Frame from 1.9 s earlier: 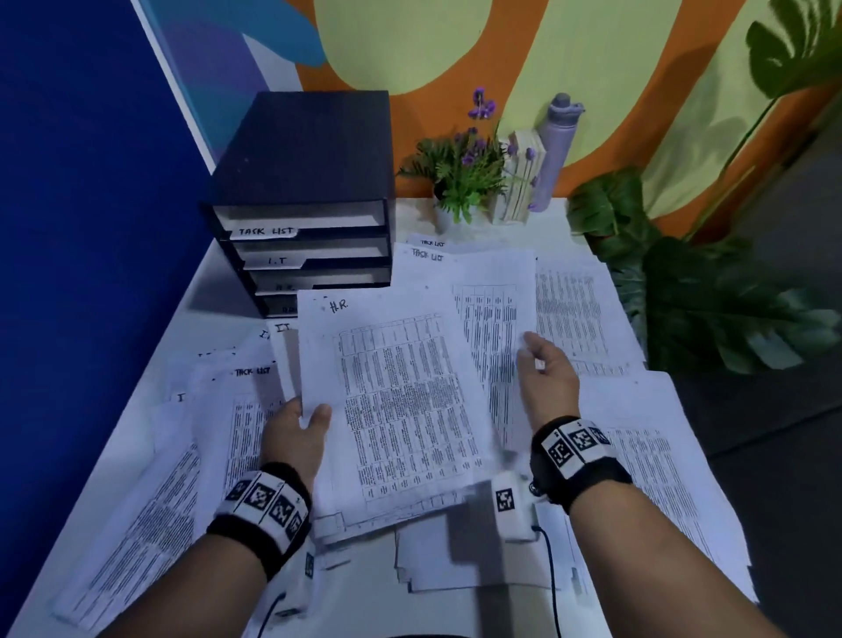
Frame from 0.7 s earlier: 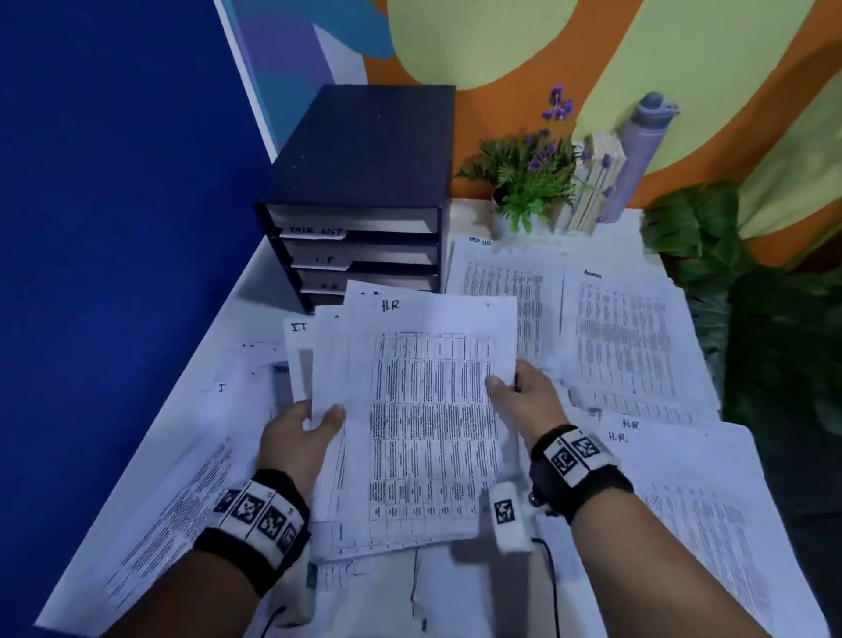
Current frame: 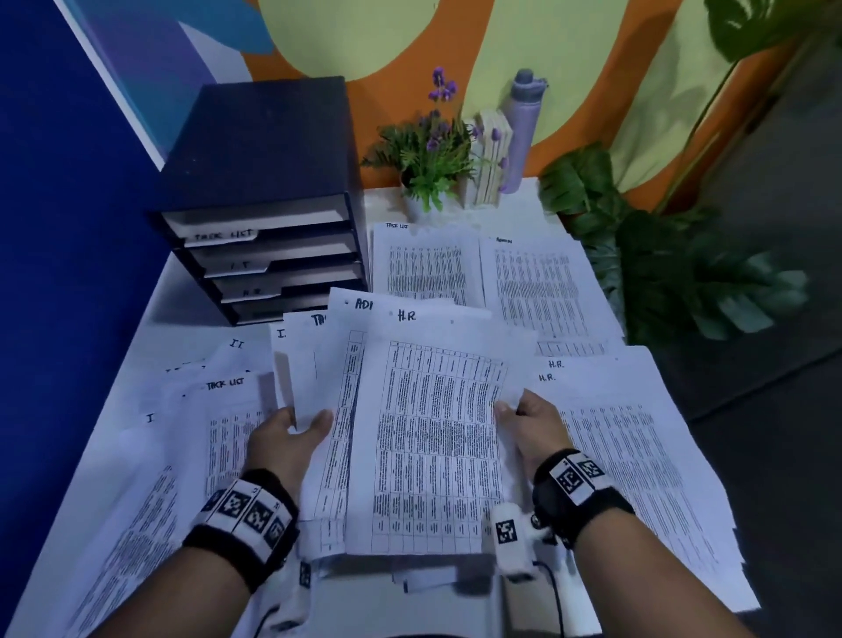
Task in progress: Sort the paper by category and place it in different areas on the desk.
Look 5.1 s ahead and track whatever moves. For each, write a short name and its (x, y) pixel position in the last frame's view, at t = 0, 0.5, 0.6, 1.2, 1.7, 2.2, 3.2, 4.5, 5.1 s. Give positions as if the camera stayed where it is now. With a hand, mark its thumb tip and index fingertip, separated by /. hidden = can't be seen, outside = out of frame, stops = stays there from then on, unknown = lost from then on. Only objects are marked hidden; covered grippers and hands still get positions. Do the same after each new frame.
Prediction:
H.R. sheet: (434, 431) (524, 452) (561, 451) (612, 453) stops
Admin sheet: (345, 381) (388, 440) (389, 436) (433, 418) (433, 482) (534, 410) (424, 306) (517, 285) (544, 290)
Task List sheet: (313, 355) (349, 343) (349, 337) (342, 354) (385, 341) hidden hidden (427, 294) (427, 294)
I.T. sheet: hidden (325, 348) (322, 343) hidden hidden (297, 421) (408, 446) (361, 429) (395, 401)
I.T. sheet: (280, 358) (300, 352) (296, 348) (305, 360) (318, 351) (314, 355) (306, 362) (259, 371) (295, 345)
left hand: (332, 411)/(323, 410) (330, 421)/(326, 411) (329, 419)/(323, 406) (351, 409)/(353, 422) (340, 450)/(357, 436) (224, 433)/(246, 402) (338, 427)/(340, 419) (293, 422)/(295, 412) (330, 385)/(330, 382)
right hand: (497, 404)/(492, 410) (598, 431)/(592, 429) (643, 429)/(636, 423) (509, 404)/(520, 418) (499, 419)/(489, 415) (622, 397)/(627, 411) (486, 375)/(493, 374) (568, 301)/(573, 291) (464, 335)/(458, 342)

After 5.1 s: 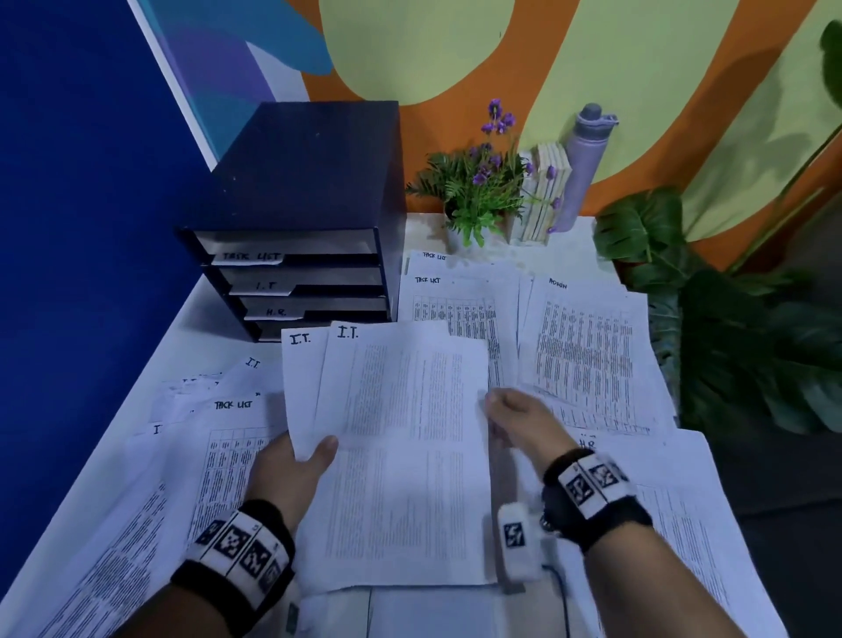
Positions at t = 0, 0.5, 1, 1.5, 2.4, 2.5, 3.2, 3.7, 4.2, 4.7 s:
I.T. sheet: (401, 454) (516, 478) (573, 579) (459, 521) stops
I.T. sheet: (303, 381) (429, 532) (429, 532) hidden hidden hidden hidden hidden hidden hidden
bunch of Task List sheets: (224, 474) (224, 474) (224, 474) (224, 474) (224, 474) (231, 528) (259, 526) (258, 562) (254, 564) (276, 540)
left hand: (330, 433)/(330, 430) (399, 479)/(403, 458) (436, 538)/(422, 487) (434, 619)/(440, 528) (169, 525)/(124, 497) (155, 532)/(118, 500) (137, 578)/(138, 574) (187, 566)/(190, 528) (186, 553)/(190, 511) (175, 531)/(220, 506)
right hand: (485, 396)/(478, 401) (587, 457)/(582, 444) (646, 532)/(673, 577) (621, 596)/(618, 533) (313, 531)/(334, 516) (298, 538)/(325, 507) (347, 523)/(347, 535) (334, 543)/(349, 560) (338, 534)/(330, 538) (357, 523)/(354, 509)

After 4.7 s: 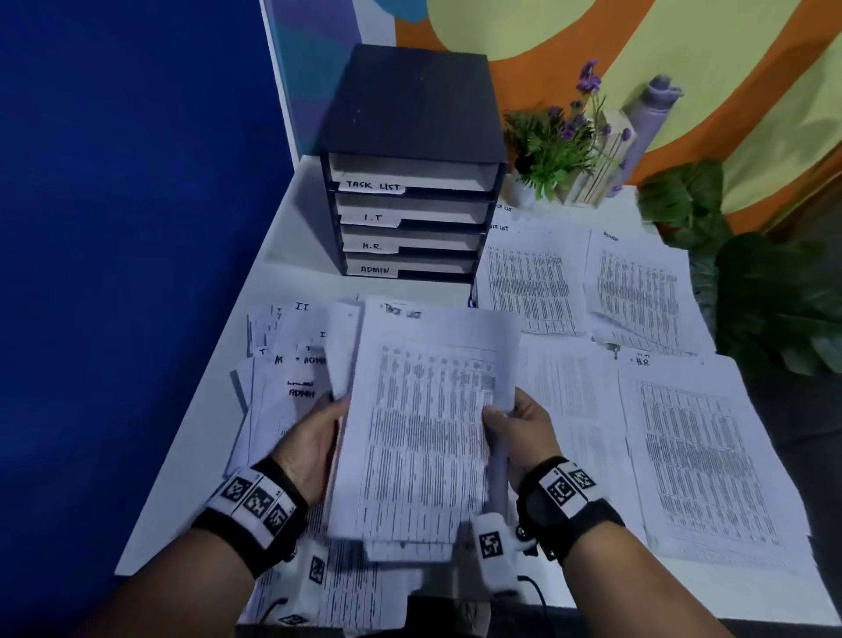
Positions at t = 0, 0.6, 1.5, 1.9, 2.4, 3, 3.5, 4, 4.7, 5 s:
bunch of Task List sheets: (421, 424) (444, 423) (427, 389) (579, 330) (534, 278) stops
bunch of Admin sheets: (292, 408) (292, 408) (292, 408) (292, 408) (292, 408) (371, 494) (396, 446) (395, 453) (400, 458) (398, 434)
left hand: (362, 401)/(377, 392) (328, 434)/(316, 409) (390, 395)/(381, 381) (384, 399)/(365, 373) (335, 447)/(292, 413) (342, 457)/(285, 424) (330, 437)/(327, 434) (313, 437)/(301, 435) (311, 416)/(310, 417) (313, 406)/(326, 424)
right hand: (485, 414)/(482, 403) (518, 415)/(527, 404) (501, 398)/(498, 387) (649, 359)/(641, 351) (596, 285)/(600, 274) (423, 446)/(433, 432) (468, 413)/(468, 423) (477, 426)/(469, 429) (467, 426)/(462, 424) (461, 402)/(463, 393)

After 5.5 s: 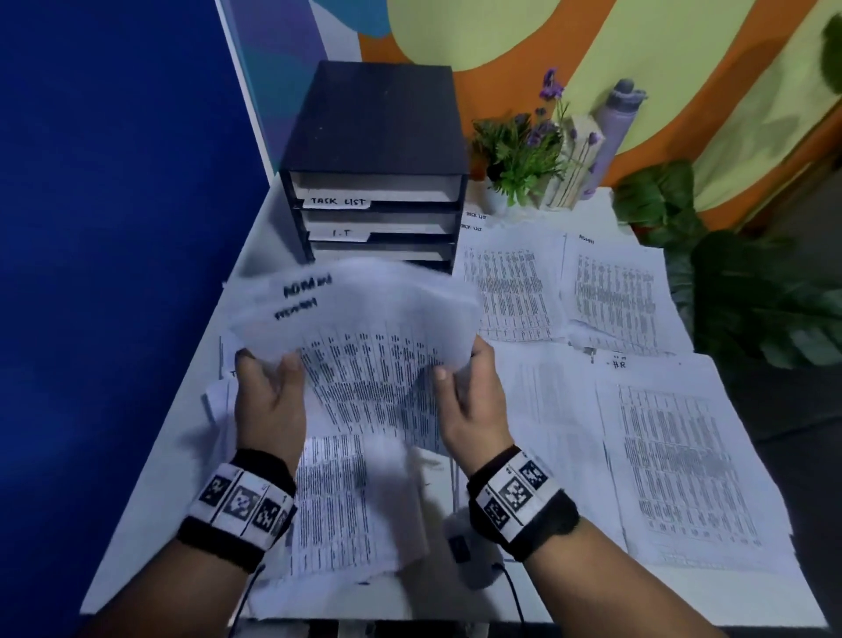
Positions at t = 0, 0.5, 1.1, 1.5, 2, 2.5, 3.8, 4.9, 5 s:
bunch of Admin sheets: (362, 355) (441, 352) (637, 287) (615, 295) (615, 295) (615, 295) (615, 295) hidden hidden
Admin sheet: (335, 506) (335, 506) (335, 506) (335, 506) (335, 506) (358, 477) (386, 459) (640, 294) (638, 299)
bunch of I.T. sheets: hidden (332, 364) (332, 364) (332, 364) (332, 364) (332, 364) (316, 407) (507, 354) (510, 356)
left hand: (293, 351)/(280, 365) (380, 380)/(382, 370) (503, 447)/(500, 415) (478, 424)/(477, 399) (289, 453)/(244, 427) (309, 466)/(273, 429) (290, 444)/(302, 421) (469, 348)/(467, 337) (474, 348)/(469, 337)
right hand: (438, 368)/(445, 339) (519, 399)/(520, 377) (709, 333)/(704, 318) (664, 317)/(660, 298) (434, 435)/(424, 440) (417, 440)/(423, 425) (449, 439)/(441, 437) (708, 311)/(693, 304) (703, 313)/(690, 305)

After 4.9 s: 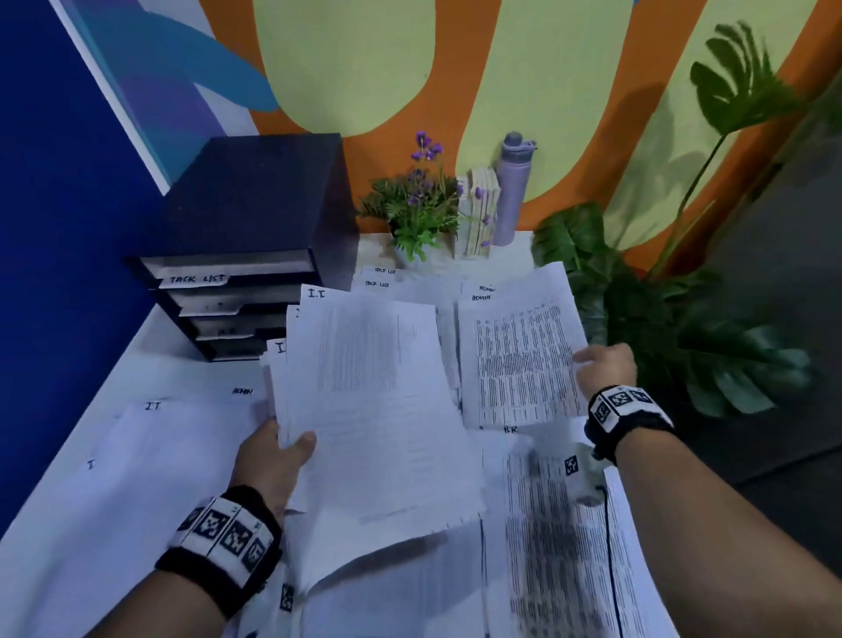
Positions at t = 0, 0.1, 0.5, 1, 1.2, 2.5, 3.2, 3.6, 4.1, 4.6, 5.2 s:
bunch of I.T. sheets: (375, 428) (380, 429) (398, 428) (356, 457) (318, 478) (226, 519) (312, 492) (344, 511) (326, 516) stops
bunch of I.T. sheets: (151, 493) (151, 493) (151, 493) (151, 493) (151, 493) (151, 493) (151, 493) (151, 493) (151, 493) (183, 540) (190, 528)
left hand: (309, 431)/(309, 419) (315, 431)/(312, 418) (336, 428)/(328, 422) (262, 430)/(268, 433) (215, 443)/(227, 435) (175, 444)/(176, 420) (275, 468)/(250, 421) (303, 471)/(303, 431) (162, 515)/(147, 483) (154, 586)/(100, 511) (134, 540)/(135, 519)
right hand: (590, 369)/(578, 360) (589, 370)/(580, 360) (527, 361)/(532, 344) (459, 426)/(450, 412) (436, 461)/(425, 441) (379, 473)/(374, 512) (392, 501)/(414, 452) (442, 477)/(462, 419) (385, 493)/(391, 468) (245, 527)/(255, 536) (281, 509)/(277, 499)

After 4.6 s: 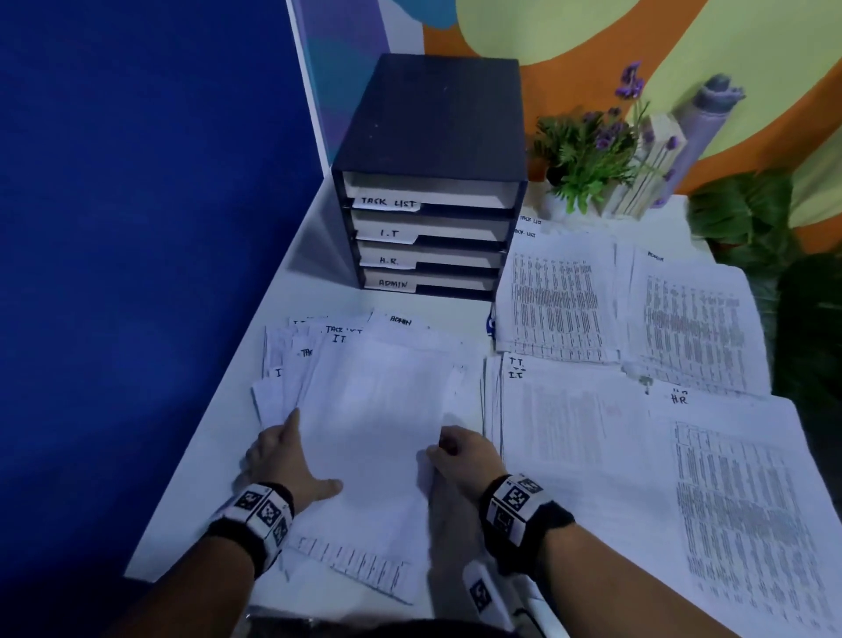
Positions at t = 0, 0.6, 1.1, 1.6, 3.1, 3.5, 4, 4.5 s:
bunch of I.T. sheets: (368, 447) (377, 433) (421, 426) (463, 437) (569, 452) stops
bunch of H.R. sheets: hidden hidden hidden (354, 376) (381, 491) (394, 470) (412, 462) (407, 479)
left hand: (343, 482)/(290, 409) (332, 439)/(328, 422) (344, 408)/(342, 400) (373, 388)/(380, 397) (341, 460)/(313, 434) (339, 448)/(326, 430) (311, 437)/(306, 432) (337, 468)/(316, 397)
right hand: (432, 446)/(438, 456) (458, 436)/(457, 427) (501, 429)/(501, 428) (513, 424)/(514, 403) (444, 464)/(460, 454) (455, 445)/(475, 447) (503, 441)/(503, 426) (489, 457)/(481, 446)

